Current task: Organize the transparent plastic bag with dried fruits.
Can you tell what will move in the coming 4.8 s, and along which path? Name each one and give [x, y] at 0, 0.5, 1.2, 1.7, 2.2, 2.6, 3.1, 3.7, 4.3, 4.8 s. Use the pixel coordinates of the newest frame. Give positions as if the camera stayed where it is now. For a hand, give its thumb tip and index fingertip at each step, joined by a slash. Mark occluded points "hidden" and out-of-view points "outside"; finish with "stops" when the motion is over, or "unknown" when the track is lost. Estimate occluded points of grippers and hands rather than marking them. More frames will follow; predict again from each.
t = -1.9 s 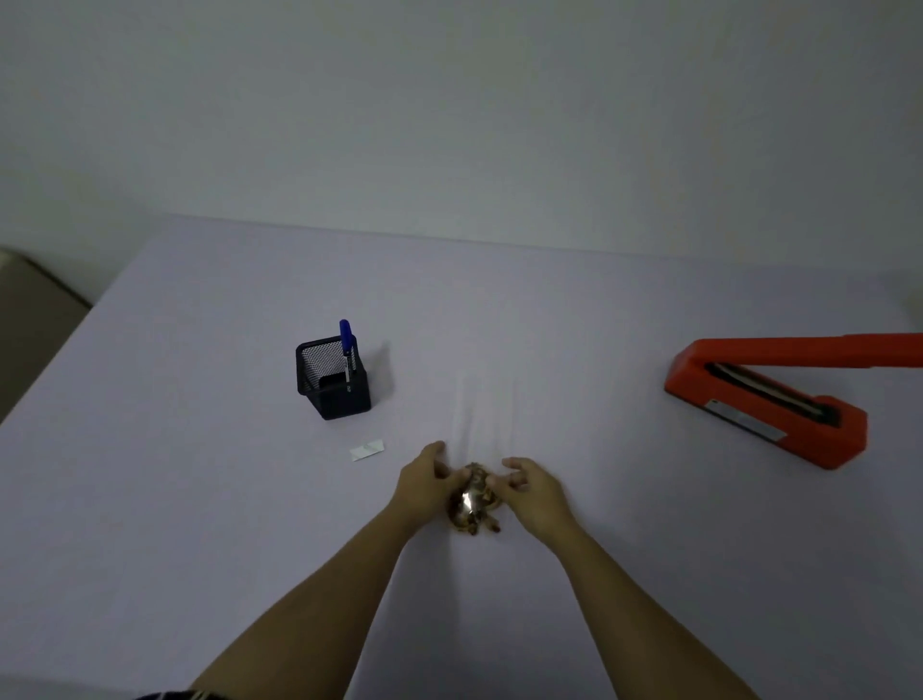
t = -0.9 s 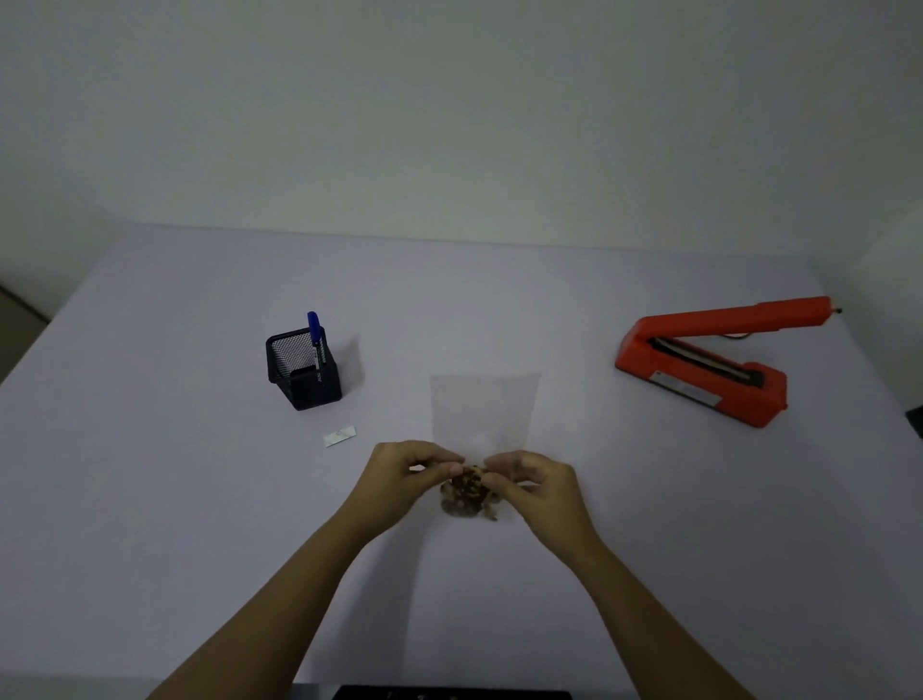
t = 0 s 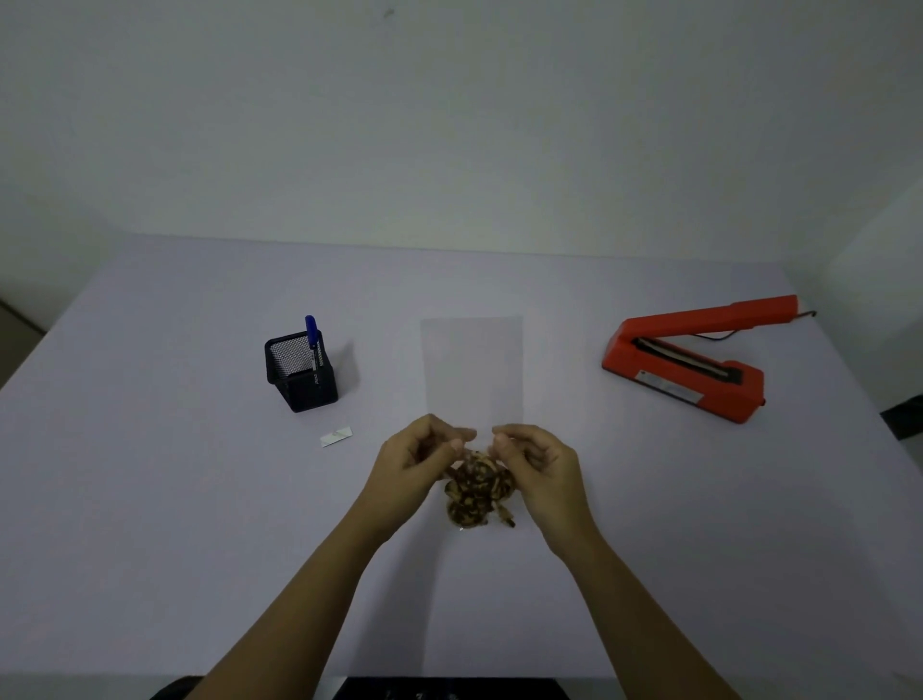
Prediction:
transparent plastic bag of dried fruits: [476, 462] [472, 452] [466, 489] [460, 505] stops
left hand: [456, 442]/[465, 440] [454, 435]/[464, 430] [449, 455]/[457, 447] [447, 486]/[448, 478] [443, 488]/[425, 449] [443, 492]/[445, 491] [450, 487]/[452, 457] [452, 488]/[450, 411] [446, 486]/[447, 492] [449, 482]/[454, 439]
right hand: [498, 439]/[492, 433] [493, 435]/[493, 432] [485, 459]/[486, 454] [475, 486]/[473, 473] [474, 490]/[491, 452] [476, 488]/[465, 486] [473, 484]/[469, 458] [466, 486]/[478, 415] [469, 488]/[460, 487] [465, 483]/[464, 447]

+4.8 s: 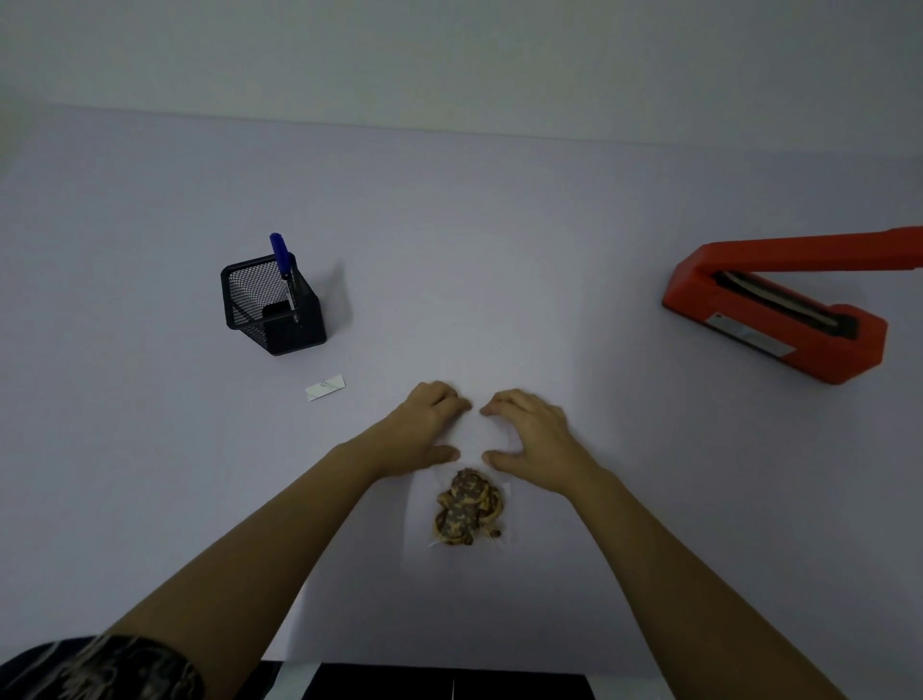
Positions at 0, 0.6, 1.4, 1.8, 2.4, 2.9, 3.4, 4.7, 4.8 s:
left hand: [462, 450]/[469, 395] [461, 444]/[464, 358] [446, 453]/[453, 444] [446, 459]/[454, 441] [448, 460]/[457, 406] [446, 458]/[466, 404] [461, 424]/[465, 366] [454, 449]/[456, 435] [452, 449]/[454, 440]
right hand: [482, 453]/[481, 406] [481, 444]/[498, 357] [495, 452]/[486, 435] [495, 465]/[486, 434] [493, 464]/[484, 411] [490, 444]/[475, 408] [494, 419]/[481, 383] [491, 449]/[491, 406] [490, 448]/[492, 407]

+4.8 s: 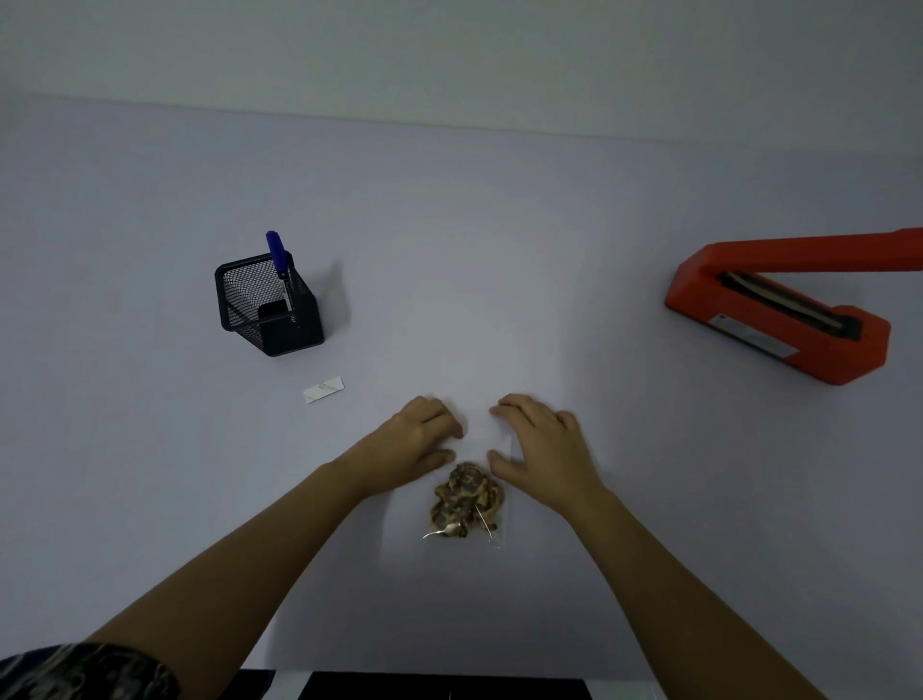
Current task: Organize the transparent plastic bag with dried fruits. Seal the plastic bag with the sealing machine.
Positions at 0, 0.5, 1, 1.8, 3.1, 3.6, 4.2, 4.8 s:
transparent plastic bag of dried fruits: [469, 475] [469, 475] [470, 472] [508, 505] [508, 505] [508, 505] [508, 505] [481, 482]
red heat sealing machine: [779, 315] [779, 315] [779, 315] [779, 315] [750, 389] [748, 387] [740, 388] [740, 388]
left hand: [454, 454]/[455, 444] [455, 451]/[469, 421] [459, 452]/[463, 356] [692, 361]/[679, 296] [720, 347]/[705, 291] [704, 325]/[695, 304] [592, 369]/[567, 327] [467, 420]/[451, 411]
right hand: [493, 452]/[493, 411] [491, 454]/[482, 428] [481, 455]/[490, 365] [783, 386]/[868, 373] [863, 439]/[827, 449] [860, 439]/[825, 453] [698, 449]/[682, 478] [503, 429]/[505, 449]

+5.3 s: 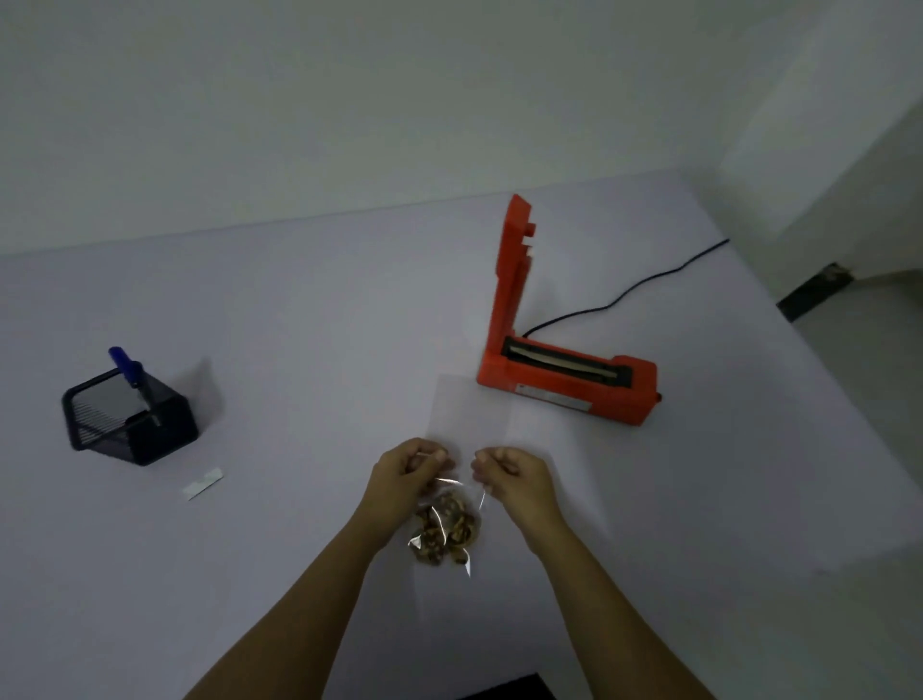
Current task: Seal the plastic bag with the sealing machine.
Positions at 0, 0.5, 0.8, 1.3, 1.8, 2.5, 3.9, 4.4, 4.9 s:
transparent plastic bag of dried fruits: [451, 499] [550, 470] [562, 456] stops
red heat sealing machine: [567, 378] [567, 378] [567, 378] [567, 378] [573, 374] [555, 378] stops
left hand: [440, 456]/[449, 460] [526, 423]/[540, 439] [542, 413]/[550, 427] stops
right hand: [479, 455]/[476, 458] [575, 427]/[565, 434] [610, 406]/[606, 419] [595, 172]/[589, 132] [534, 225]/[522, 207] [666, 356]/[653, 331] [630, 399]/[646, 359] stops

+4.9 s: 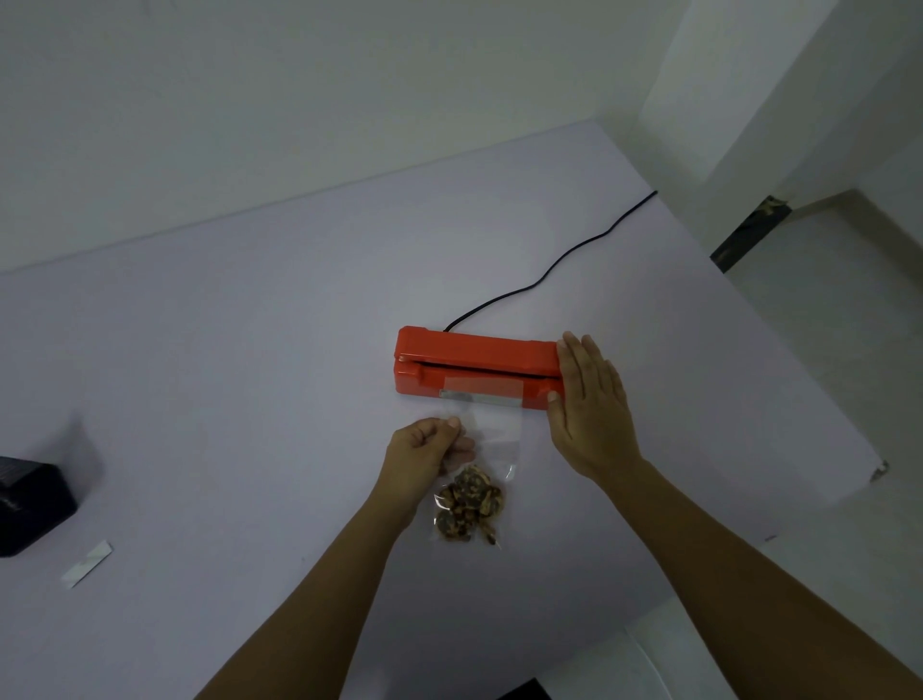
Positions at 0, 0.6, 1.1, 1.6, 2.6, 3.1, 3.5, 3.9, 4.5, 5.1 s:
transparent plastic bag of dried fruits: [472, 475] [472, 480] [470, 478] [463, 479] [493, 448] [501, 440] [502, 444] [520, 434] [456, 477] [238, 623]
left hand: [456, 419]/[470, 433] [454, 419]/[469, 433] [452, 419]/[467, 440] [452, 415]/[461, 427] [454, 381]/[467, 400] [471, 373]/[472, 363] [471, 370]/[475, 379] [493, 370]/[490, 368] [414, 406]/[428, 413] [206, 537]/[229, 548]
right hand: [555, 390]/[566, 341] [579, 349]/[569, 315] [423, 247]/[417, 216] [506, 252]/[503, 216] [545, 398]/[563, 336] [544, 397]/[565, 337] [542, 396]/[565, 337] [542, 397]/[565, 338] [542, 396]/[580, 333] [291, 535]/[287, 542]

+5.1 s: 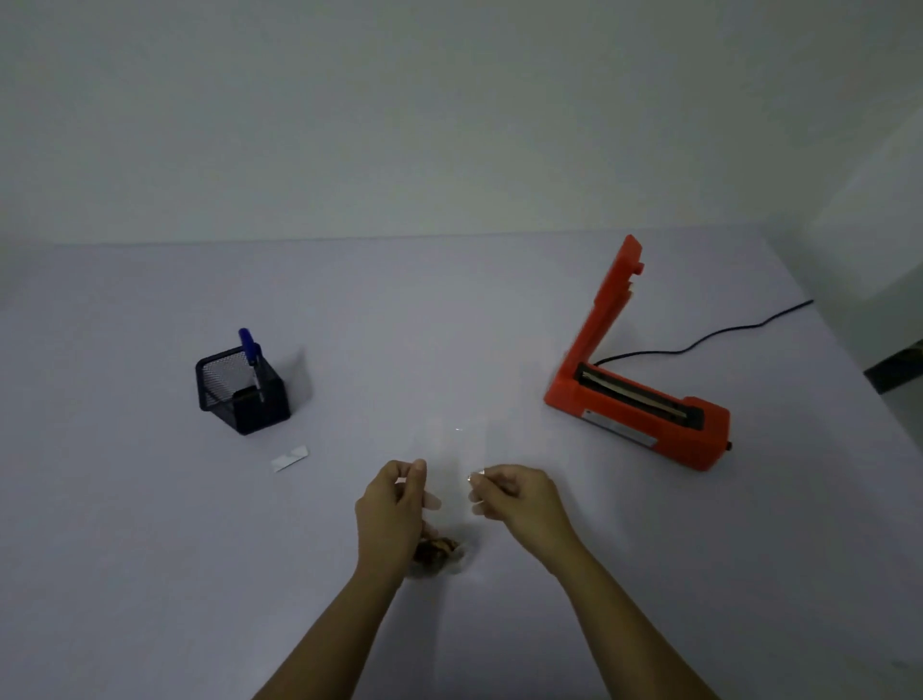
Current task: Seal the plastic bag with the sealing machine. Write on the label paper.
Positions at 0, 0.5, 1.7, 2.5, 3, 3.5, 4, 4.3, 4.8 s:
transparent plastic bag of dried fruits: [446, 522] [420, 499] [402, 518] stops
blue marker pen: [255, 365] [255, 365] [255, 365] [255, 348] [276, 307] [296, 322] [318, 330] [337, 340] [347, 367]
small blue pen cap: hidden hidden hidden [238, 382] [228, 348] [255, 353] [266, 372] [273, 384] [208, 472]
left hand: [416, 458]/[425, 474] [398, 437]/[406, 449] [184, 419]/[196, 421] [204, 380]/[221, 410] [227, 347]/[228, 360] [249, 352]/[252, 349] [269, 361]/[280, 380] [267, 398]/[263, 413] [199, 473]/[201, 475]
right hand: [474, 480]/[471, 484] [452, 437]/[450, 441] [304, 354]/[312, 349] [246, 314]/[253, 313] [297, 266]/[284, 280] [298, 297]/[283, 329] [312, 330]/[293, 355] [337, 335]/[323, 357] [330, 349]/[315, 385]

